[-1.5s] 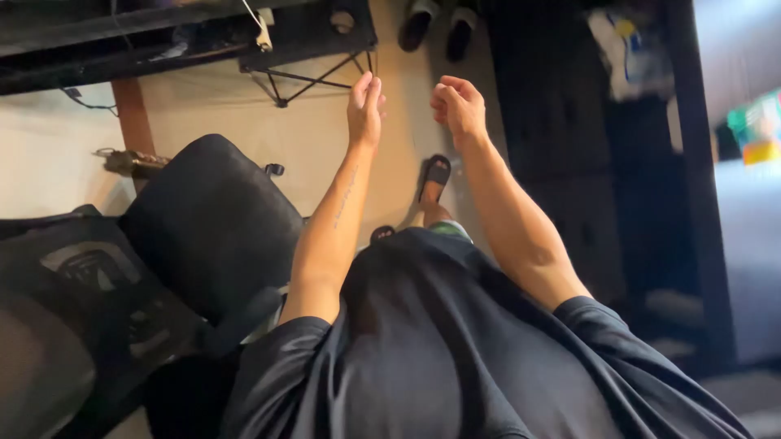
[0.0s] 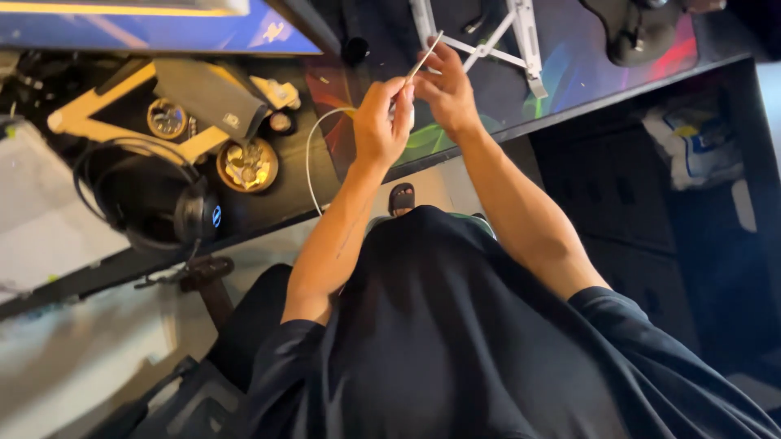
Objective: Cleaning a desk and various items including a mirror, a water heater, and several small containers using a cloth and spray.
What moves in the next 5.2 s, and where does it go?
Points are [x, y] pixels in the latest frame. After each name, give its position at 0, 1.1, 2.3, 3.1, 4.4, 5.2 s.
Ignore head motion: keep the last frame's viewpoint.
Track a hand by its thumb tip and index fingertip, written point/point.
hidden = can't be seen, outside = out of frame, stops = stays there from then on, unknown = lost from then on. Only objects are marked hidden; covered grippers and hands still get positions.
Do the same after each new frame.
white charger with cable: [397, 88] [632, 256] [658, 271] [675, 292] [674, 317] [703, 322]
left hand: [409, 90]/[407, 84] [618, 208]/[642, 213] [668, 219]/[677, 218] [697, 255]/[702, 258] [694, 292]/[634, 299] [698, 294]/[716, 285]
right hand: [418, 80]/[433, 39] [653, 264]/[654, 248] [629, 302]/[626, 293] [646, 300]/[644, 289] [669, 309]/[692, 303] [706, 308]/[706, 298]

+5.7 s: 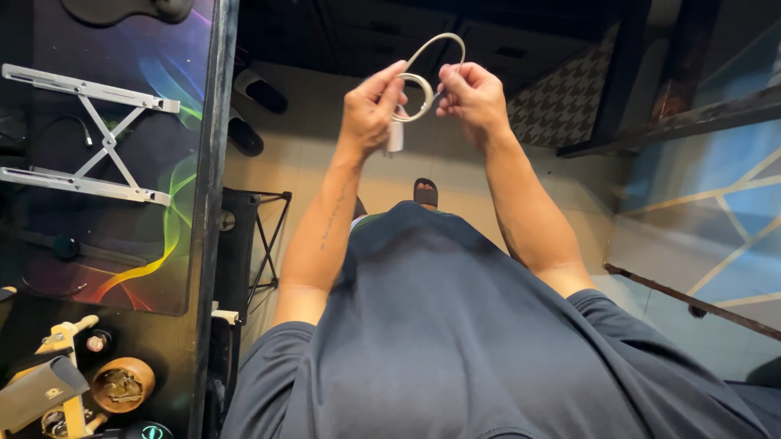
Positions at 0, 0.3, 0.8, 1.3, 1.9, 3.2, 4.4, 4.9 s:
white charger with cable: [409, 104] [422, 104] [439, 96] [422, 29] [436, 85] [399, 129] [372, 99] [368, 78]
left hand: [400, 83]/[403, 63] [414, 86]/[416, 64] [424, 90]/[428, 64] outside [426, 53]/[433, 38] [402, 111]/[378, 54] [358, 77]/[363, 76] [352, 60]/[356, 59]
right hand: [447, 67]/[444, 76] [440, 72]/[426, 91] [435, 115]/[439, 105] [428, 147]/[426, 137] [476, 74]/[442, 66] [383, 93]/[383, 89] [396, 60]/[391, 63] [392, 27]/[393, 25]

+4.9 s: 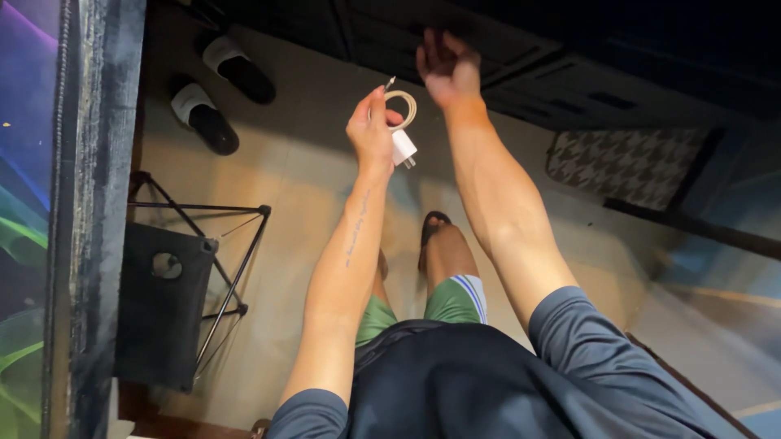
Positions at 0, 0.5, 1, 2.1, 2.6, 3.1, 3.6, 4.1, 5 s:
white charger with cable: [400, 124] [397, 134] [399, 165] [373, 65] [372, 77] [363, 88] stops
black drawer of cables: [445, 43] [431, 57] [419, 116] [420, 99] stops
flat white box: hidden [463, 55] [463, 55] [463, 55] [463, 55] [463, 55] [442, 65] [353, 36] [381, 17]
small square white adapter: hidden hidden [474, 116] [470, 102] [477, 94] stops
left hand: [379, 93]/[385, 88] [376, 101]/[383, 95] [379, 133]/[386, 129] [409, 85]/[405, 74] [379, 106]/[374, 94] [383, 120]/[381, 97] [404, 95]/[397, 92] [353, 85]/[340, 75] [355, 92]/[345, 78]
right hand: [448, 36]/[451, 33] [431, 102]/[434, 103] [412, 164]/[398, 161] [472, 105]/[476, 101] [485, 113]/[487, 108] [485, 151]/[489, 148] [461, 146]/[461, 141] [379, 80]/[392, 55] [396, 48]/[401, 52]

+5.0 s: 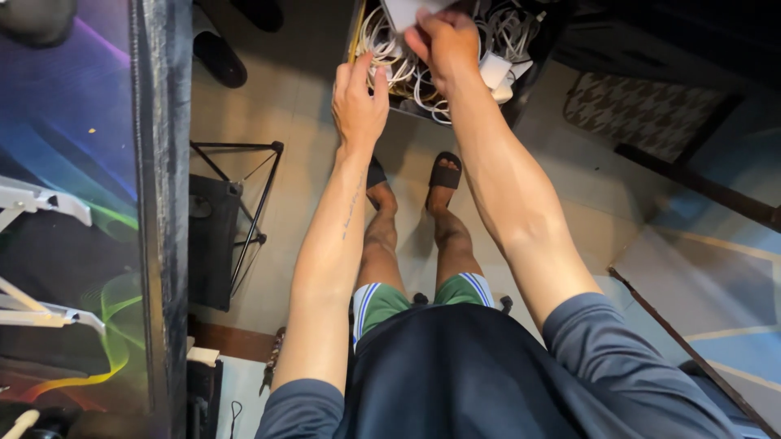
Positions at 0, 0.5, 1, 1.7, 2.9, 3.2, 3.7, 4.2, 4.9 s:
black drawer of cables: [439, 63] [439, 63] [439, 63] [444, 80] [527, 16] [537, 9] hidden hidden hidden
bag of cotton balls: hidden hidden hidden hidden hidden hidden hidden outside [528, 187]
left hand: [381, 69]/[370, 52] [376, 78]/[370, 68] [412, 116]/[402, 98] [426, 129]/[394, 112] [479, 2]/outside [494, 14]/outside outside outside [480, 207]/[509, 146]
right hand: [423, 10]/[427, 13] outside [487, 72]/[502, 41] [520, 139]/[510, 137] [592, 32]/[580, 17] [572, 43]/[559, 34] outside outside [628, 213]/[610, 166]

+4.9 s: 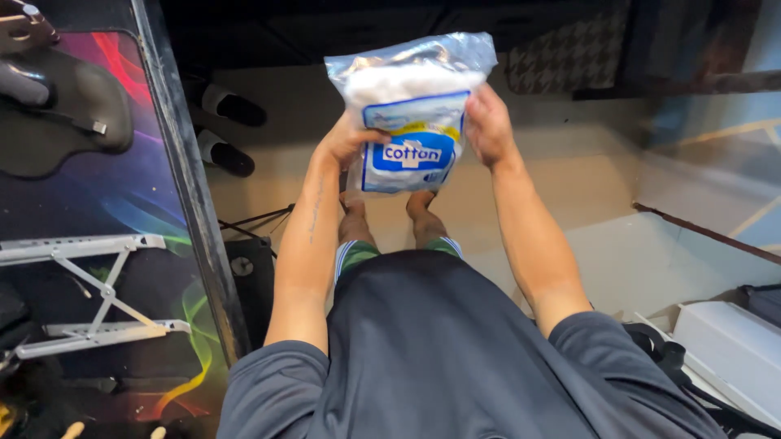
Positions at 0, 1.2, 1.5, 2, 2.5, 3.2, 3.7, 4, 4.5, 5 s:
bag of cotton balls: [410, 116] [493, 111] [466, 118] [434, 82] [437, 59] outside outside outside outside outside
left hand: [387, 141]/[392, 99] [440, 113]/[435, 112] [435, 84]/[434, 91] [398, 53]/[400, 59] [406, 100]/[406, 65] outside outside outside outside outside
right hand: [470, 100]/[455, 81] [554, 119]/[555, 90] [496, 132]/[489, 114] [465, 71]/[461, 66] [474, 51]/[470, 45] outside outside outside outside outside

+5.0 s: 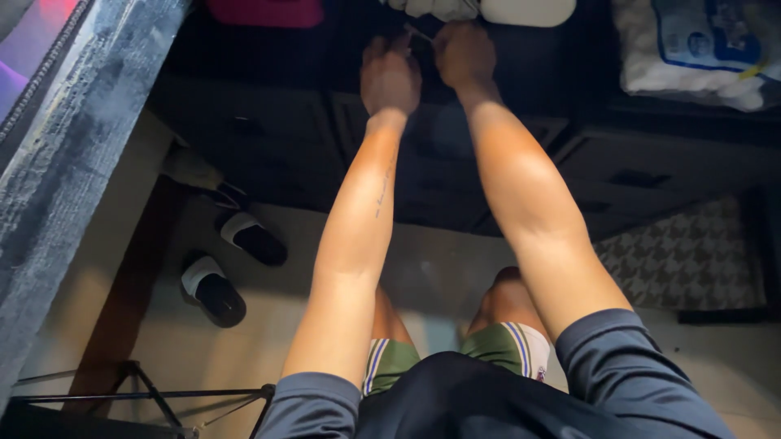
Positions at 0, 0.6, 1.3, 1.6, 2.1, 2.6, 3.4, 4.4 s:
cotton swab: [419, 33] [413, 31] outside outside outside [431, 45] hidden hidden
green pack of wet wipes: hidden hidden outside outside outside outside [459, 4] outside
white rounded case: [527, 10] [527, 10] [527, 10] [527, 10] [527, 10] [527, 10] [527, 10] outside
left hand: [411, 57]/[407, 39] [445, 17]/[438, 32] outside outside outside [501, 2]/outside [446, 30]/outside [507, 25]/[503, 1]
right hand: [438, 44]/[442, 37] [456, 60]/[451, 56] unknown

